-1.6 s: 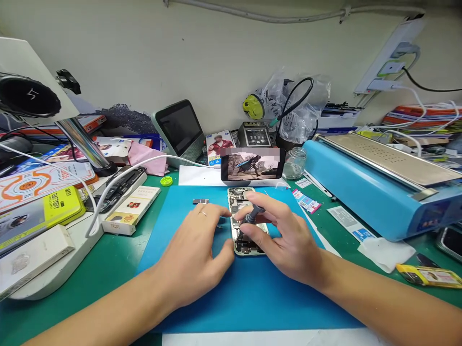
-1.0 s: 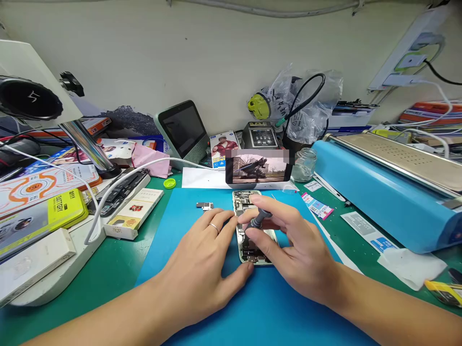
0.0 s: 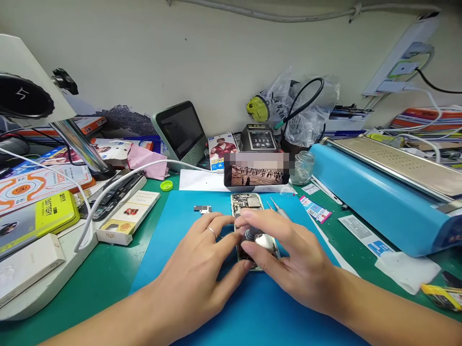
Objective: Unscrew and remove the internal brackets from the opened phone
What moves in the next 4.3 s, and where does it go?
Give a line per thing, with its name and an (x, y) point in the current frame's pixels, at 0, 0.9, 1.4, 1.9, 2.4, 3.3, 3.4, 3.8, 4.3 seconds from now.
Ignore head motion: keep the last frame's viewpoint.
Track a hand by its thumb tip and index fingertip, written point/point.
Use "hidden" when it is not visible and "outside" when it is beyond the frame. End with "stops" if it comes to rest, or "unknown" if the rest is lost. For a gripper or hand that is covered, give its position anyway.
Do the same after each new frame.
gray precision screwdriver: (250, 235) (249, 234) (248, 234) (249, 233) (250, 231) (253, 224) stops
left hand: (245, 256)/(251, 247) (242, 250)/(244, 257) (241, 251)/(245, 258) (241, 252)/(243, 259) (241, 252)/(245, 258) (242, 254)/(248, 253) stops
right hand: (246, 241)/(236, 214) (247, 236)/(234, 217) (243, 238)/(232, 218) (250, 237)/(232, 213) (242, 240)/(233, 210) (246, 233)/(241, 202) (244, 233)/(240, 202) stops

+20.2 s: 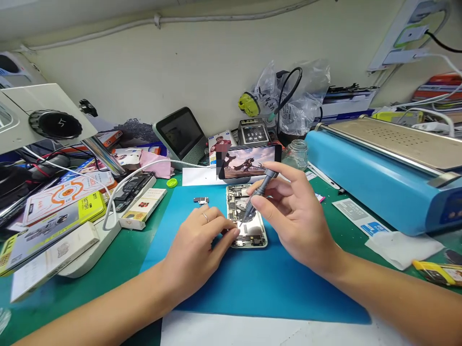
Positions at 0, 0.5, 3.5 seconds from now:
gray precision screwdriver: (258, 195) (259, 192) (246, 206)
left hand: (231, 223)/(232, 234) (190, 210)/(192, 215) (253, 256)/(253, 283)
right hand: (253, 195)/(259, 165) (252, 197)/(258, 166) (249, 217)/(242, 185)

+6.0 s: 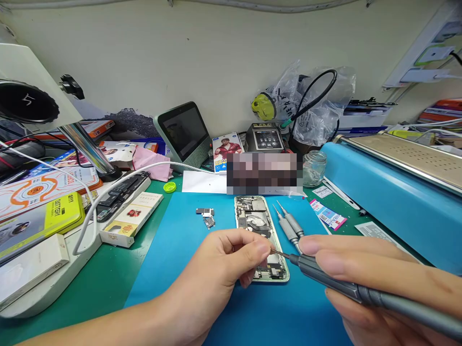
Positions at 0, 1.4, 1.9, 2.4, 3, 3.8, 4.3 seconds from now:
gray precision screwdriver: hidden hidden (332, 238) (267, 238) (255, 238) (299, 214) (297, 214)
left hand: (281, 237)/(255, 268) (289, 246)/(287, 266) (297, 324)/outside outside/(323, 332) outside/(322, 329) (280, 258)/(285, 277) (274, 253)/(283, 284)

